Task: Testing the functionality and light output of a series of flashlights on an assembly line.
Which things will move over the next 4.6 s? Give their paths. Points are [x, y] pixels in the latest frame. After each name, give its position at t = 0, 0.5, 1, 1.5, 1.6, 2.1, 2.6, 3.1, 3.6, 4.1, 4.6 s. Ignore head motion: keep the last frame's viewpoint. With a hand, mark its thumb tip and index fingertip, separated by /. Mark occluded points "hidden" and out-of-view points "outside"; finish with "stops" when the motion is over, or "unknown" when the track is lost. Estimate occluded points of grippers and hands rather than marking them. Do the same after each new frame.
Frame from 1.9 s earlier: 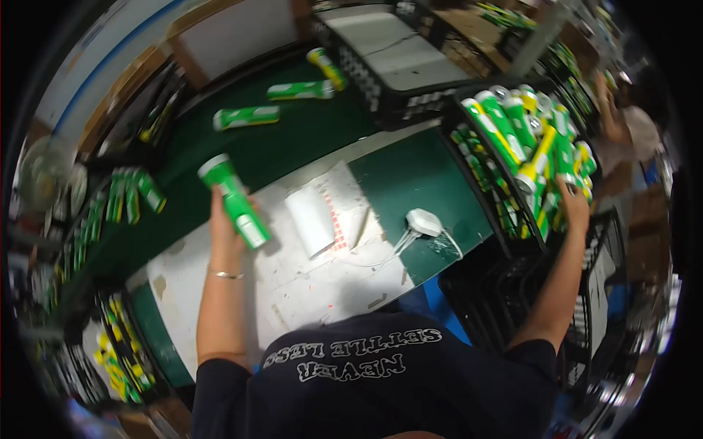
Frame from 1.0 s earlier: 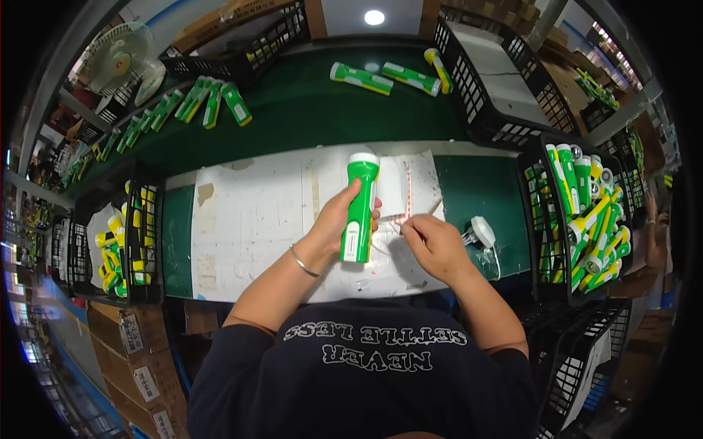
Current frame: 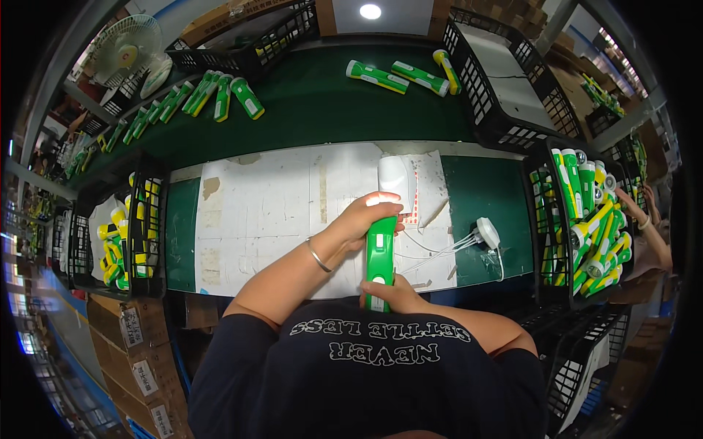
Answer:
green and yellow flashlight: [380, 252] [383, 255] [366, 226] [353, 218] [349, 211] [352, 229] [364, 234] [341, 234] [351, 234] [356, 224] [368, 222]
white charging cable: [428, 249] [428, 249] [428, 249] [428, 249] [428, 249] [428, 249] [427, 250] [425, 251] [412, 249] [420, 246] [420, 246]
left hand: [395, 209]/[398, 203] [385, 211]/[402, 218] [370, 195]/[375, 196] [337, 175]/[359, 185] [323, 168]/[357, 177] [364, 209]/[365, 196] [317, 256]/[324, 232] [328, 273]/[340, 229] [319, 280]/[351, 222] [331, 264]/[361, 220] [359, 248]/[375, 218]
right hand: [360, 287]/[360, 294] [364, 277]/[360, 283] [387, 249]/[394, 246] [377, 302]/[387, 296] [373, 312]/[384, 302] [393, 217]/[423, 227] [405, 253]/[399, 207] [367, 243]/[372, 228] [384, 239]/[384, 232] [405, 227]/[406, 229] [402, 220]/[404, 225]

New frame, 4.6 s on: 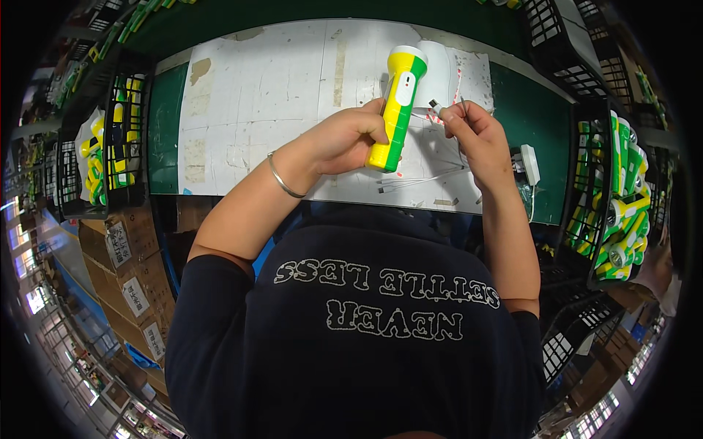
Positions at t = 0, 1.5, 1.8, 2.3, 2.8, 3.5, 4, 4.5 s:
green and yellow flashlight: [397, 110] [360, 86] [413, 93] [429, 65] [447, 83] [488, 88] [499, 84] hidden
left hand: [382, 140]/[405, 108] [362, 119]/[350, 77] [360, 144]/[389, 60] [354, 100]/outside [429, 124]/[437, 11] [425, 124]/[424, 10] [414, 107]/[410, 35] unknown
right hand: [443, 116]/[442, 123] [433, 139]/[436, 144] [495, 98]/[484, 62] [543, 110]/[509, 68] [517, 101]/[472, 73] [580, 122]/[548, 84] [608, 146]/[569, 85] [522, 127]/[547, 73]

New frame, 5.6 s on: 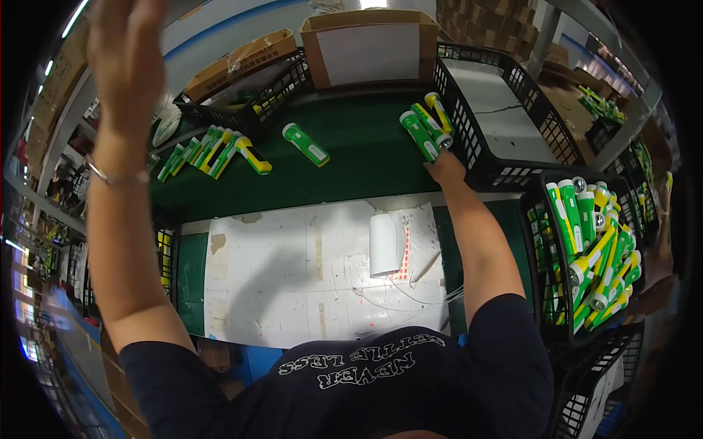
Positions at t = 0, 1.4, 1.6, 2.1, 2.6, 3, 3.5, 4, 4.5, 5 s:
green and yellow flashlight: [420, 136] [357, 273] [353, 276] [338, 276] [347, 286] [337, 298] [329, 283] [351, 276] [353, 272] [316, 271]
right hand: [418, 163]/[434, 150] [388, 295]/[390, 291] [375, 293]/[379, 289] [355, 321]/[378, 319] [379, 279]/[381, 249] [389, 300]/[381, 258] [364, 289]/[370, 279] [379, 276]/[381, 278] [379, 272]/[382, 275] [387, 279]/[385, 274]

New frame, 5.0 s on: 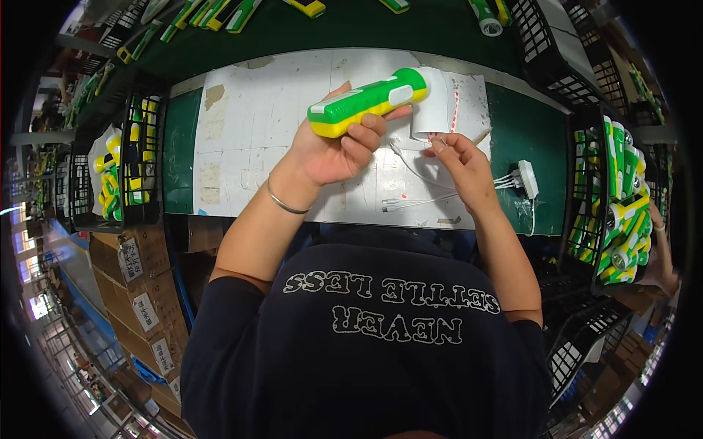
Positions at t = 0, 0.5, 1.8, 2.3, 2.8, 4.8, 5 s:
green and yellow flashlight: [368, 102] [383, 105] [651, 215] [659, 199] [659, 199] hidden hidden
green and yellow flashlight: [306, 5] [306, 5] [306, 5] outside [410, 73] [395, 148] [392, 157]
left hand: [345, 85]/[407, 112] [369, 121]/[401, 100] [331, 35]/[315, 13] [318, 14]/[303, 1] [382, 57]/[420, 69] [412, 130]/[407, 113] [410, 141]/[406, 119]
right hand: [435, 146]/[430, 141] [433, 154]/[426, 139] [644, 216]/[647, 237] [605, 179]/[610, 173] [507, 142]/[511, 130] [409, 159]/[437, 172] [439, 134]/[445, 131]

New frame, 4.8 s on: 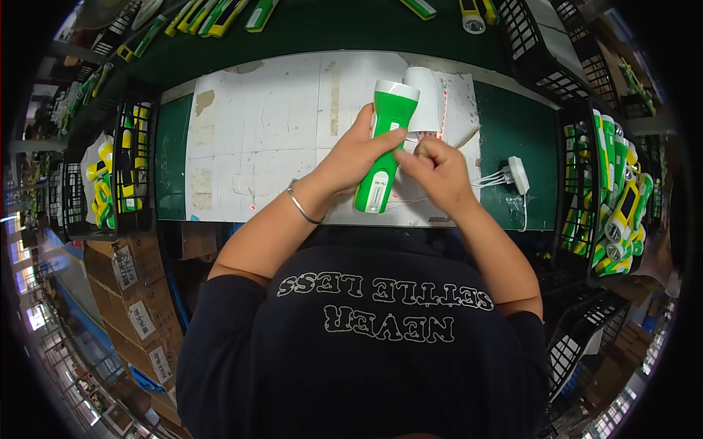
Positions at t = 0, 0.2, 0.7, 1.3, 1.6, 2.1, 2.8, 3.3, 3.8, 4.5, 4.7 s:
green and yellow flashlight: [383, 148] [381, 155] [381, 152] [367, 143] [388, 136] [392, 134] [340, 107] [406, 139] [631, 154] [634, 188] [634, 190]
green and yellow flashlight: [261, 13] [261, 13] [261, 13] [261, 13] [261, 13] [261, 13] [261, 13] [261, 13] [261, 13] outside [311, 2]
left hand: [401, 130]/[395, 113] [398, 141]/[394, 120] [331, 183]/[337, 154] [370, 175]/[368, 126] [381, 172]/[381, 120] [390, 161]/[380, 114] [331, 93]/[366, 117] [417, 172]/[404, 122] [323, 72]/[316, 55] [294, 23]/[277, 9] [291, 23]/[286, 23]
right hand: [398, 159]/[427, 171] [427, 133]/[433, 130] [430, 172]/[425, 119] [405, 149]/[406, 151] [416, 146]/[415, 152] [416, 146]/[417, 151] [419, 158]/[419, 153] [404, 175]/[414, 130] [614, 167]/[614, 184] [606, 205]/[628, 189] [612, 201]/[627, 187]

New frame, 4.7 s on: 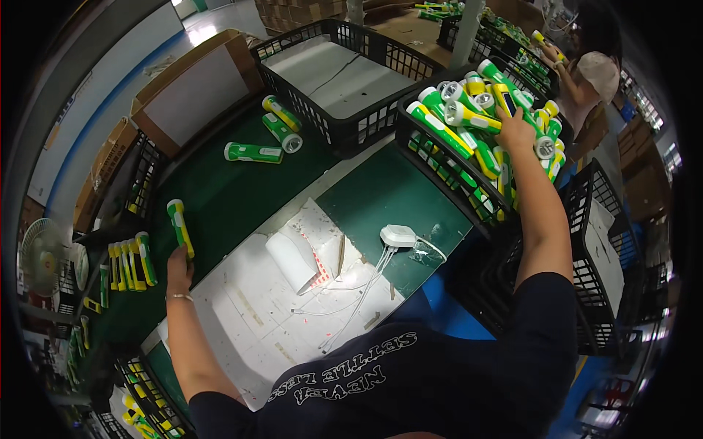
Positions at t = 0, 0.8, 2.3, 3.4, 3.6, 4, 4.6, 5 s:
green and yellow flashlight: [180, 228] [245, 278] [295, 339] [278, 321] [274, 333] [278, 330] [275, 322] [263, 316]
left hand: [183, 248]/[180, 248] [224, 272]/[252, 252] [316, 324]/[320, 313] [264, 299]/[286, 294] [260, 310]/[286, 305] [264, 308]/[284, 300] [271, 298]/[280, 291] [233, 302]/[273, 294]
right hand: [499, 135]/[498, 108] [487, 112]/[484, 91] [278, 288]/[292, 286] [320, 283]/[315, 286] [319, 291]/[312, 289] [318, 303]/[317, 298] [305, 323]/[311, 318] [328, 368]/[331, 359]

